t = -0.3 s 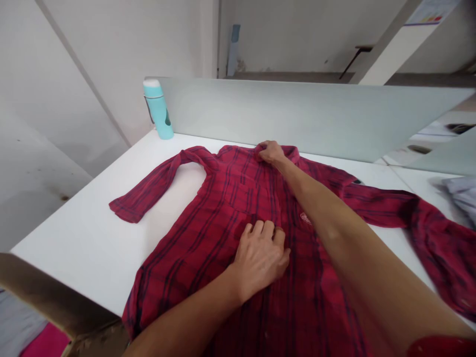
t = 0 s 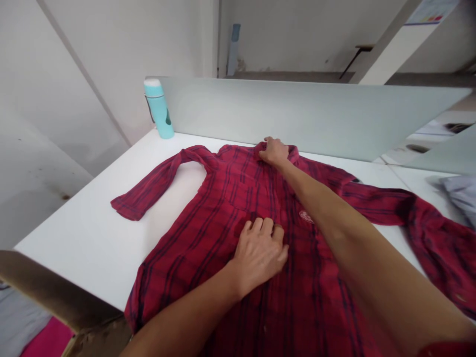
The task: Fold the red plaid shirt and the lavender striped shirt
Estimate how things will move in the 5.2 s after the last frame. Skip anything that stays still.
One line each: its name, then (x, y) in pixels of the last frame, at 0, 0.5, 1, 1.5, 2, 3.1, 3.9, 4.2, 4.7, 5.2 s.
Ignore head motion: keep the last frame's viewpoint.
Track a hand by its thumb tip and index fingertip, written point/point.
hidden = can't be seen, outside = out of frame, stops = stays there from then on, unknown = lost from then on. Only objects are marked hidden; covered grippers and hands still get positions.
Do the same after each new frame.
left hand: (286, 244)/(278, 235) (285, 244)/(277, 236) (284, 243)/(277, 236) (283, 243)/(277, 235) (282, 244)/(276, 237) (285, 244)/(277, 235) (212, 218)/(213, 212) (209, 220)/(210, 221) (213, 227)/(211, 231) outside/(235, 334)
right hand: (260, 153)/(262, 141) (232, 166)/(235, 157) (223, 169)/(227, 158) (219, 162)/(224, 152) (219, 163)/(225, 154) (259, 153)/(254, 148) (248, 158)/(243, 154) stops

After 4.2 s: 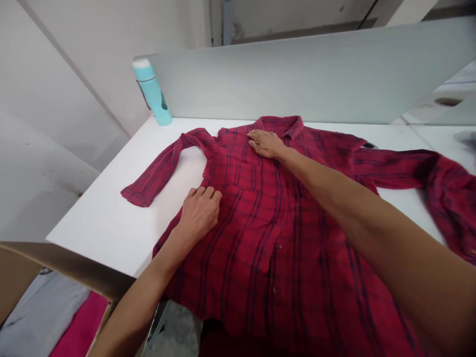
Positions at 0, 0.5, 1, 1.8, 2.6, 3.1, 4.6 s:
red plaid shirt: (280, 208) (282, 211) (285, 212) (282, 213) (281, 211) (280, 212) (287, 224)
left hand: (215, 201)/(216, 202) (218, 207)/(218, 211) (254, 318)/(247, 296) (248, 337)/outside (197, 279)/(196, 269) (189, 274)/(195, 277) (251, 325)/(263, 314)
right hand: (249, 142)/(245, 135) (249, 141)/(245, 134) (251, 139)/(248, 133) (250, 140)/(246, 134) (249, 141)/(246, 135) (248, 142)/(244, 135) (312, 162)/(302, 157)

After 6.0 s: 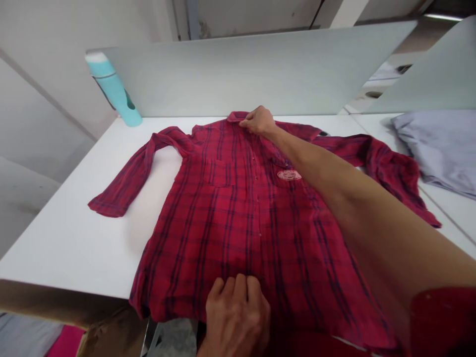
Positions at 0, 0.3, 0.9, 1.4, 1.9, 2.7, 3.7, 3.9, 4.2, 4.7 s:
left hand: (250, 285)/(257, 306) (250, 295)/(258, 325) (257, 292)/(262, 313) (268, 293)/(254, 307) (268, 293)/(266, 296) (263, 293)/(272, 310) (200, 221)/(201, 216) (152, 181)/(143, 165) (123, 181)/(124, 179) (98, 183)/(96, 174)
right hand: (241, 125)/(243, 127) (244, 119)/(245, 118) (247, 125)/(246, 124) (258, 124)/(257, 123) (273, 130)/(269, 129) (253, 123)/(250, 122) (255, 131)/(254, 131) (254, 141)/(250, 138) (233, 163)/(233, 150) (233, 165)/(232, 152)

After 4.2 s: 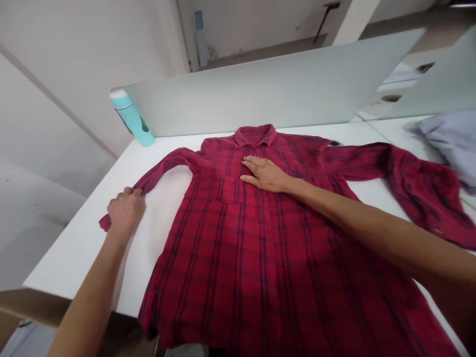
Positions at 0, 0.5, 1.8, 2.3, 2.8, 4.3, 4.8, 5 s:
left hand: (138, 197)/(139, 194) (117, 198)/(116, 190) (173, 159)/(175, 159) (224, 180)/(218, 166) (244, 186)/(238, 166) (309, 340)/(284, 271) (216, 330)/(219, 271) outside/(201, 351)
right hand: (241, 177)/(241, 164) (241, 179)/(240, 165) (243, 178)/(240, 166) (253, 167)/(251, 153) (362, 219)/(352, 187) (372, 236)/(360, 212) (376, 236)/(366, 212) (375, 235)/(369, 212)

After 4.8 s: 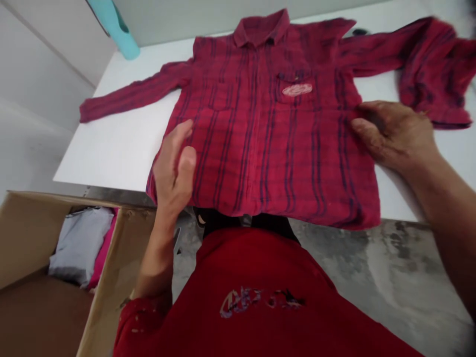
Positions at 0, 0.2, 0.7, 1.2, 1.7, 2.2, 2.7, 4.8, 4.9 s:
red plaid shirt: (259, 119) (259, 119) (256, 123) (257, 125) (258, 126) (258, 128) (257, 128) (253, 142) (253, 142)
left hand: (192, 152)/(197, 124) (175, 197)/(188, 195) (233, 218)/(232, 220) (237, 223)/(233, 227) (238, 226)/(231, 226) (242, 229)/(234, 228) (240, 224)/(235, 227) unknown
right hand: (352, 126)/(353, 108) (352, 126)/(356, 107) (351, 123)/(356, 109) (350, 206)/(331, 212) (263, 226)/(258, 217) (255, 229)/(256, 238) (250, 231)/(249, 233) (256, 56)/(253, 51) (256, 55)/(253, 50)

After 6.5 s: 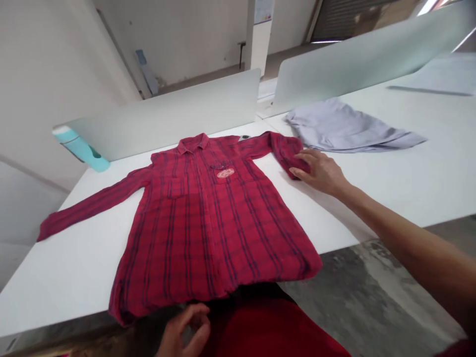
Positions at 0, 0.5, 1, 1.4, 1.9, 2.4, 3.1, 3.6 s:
red plaid shirt: (204, 203) (204, 204) (207, 201) (207, 200) (209, 192) (204, 187) (209, 184) (203, 191)
left hand: (206, 319)/(208, 315) (226, 260)/(230, 254) (238, 199)/(238, 199) (232, 165)/(233, 161) (244, 153)/(242, 145) (244, 153)/(241, 145) (248, 152)/(242, 150) (237, 138)/(238, 138)
right hand: (289, 170)/(289, 160) (301, 172)/(299, 173) (380, 138)/(376, 130) (355, 134)/(356, 135) (340, 126)/(341, 136) (338, 132)/(328, 120) (376, 127)/(379, 103) (345, 78)/(331, 81)

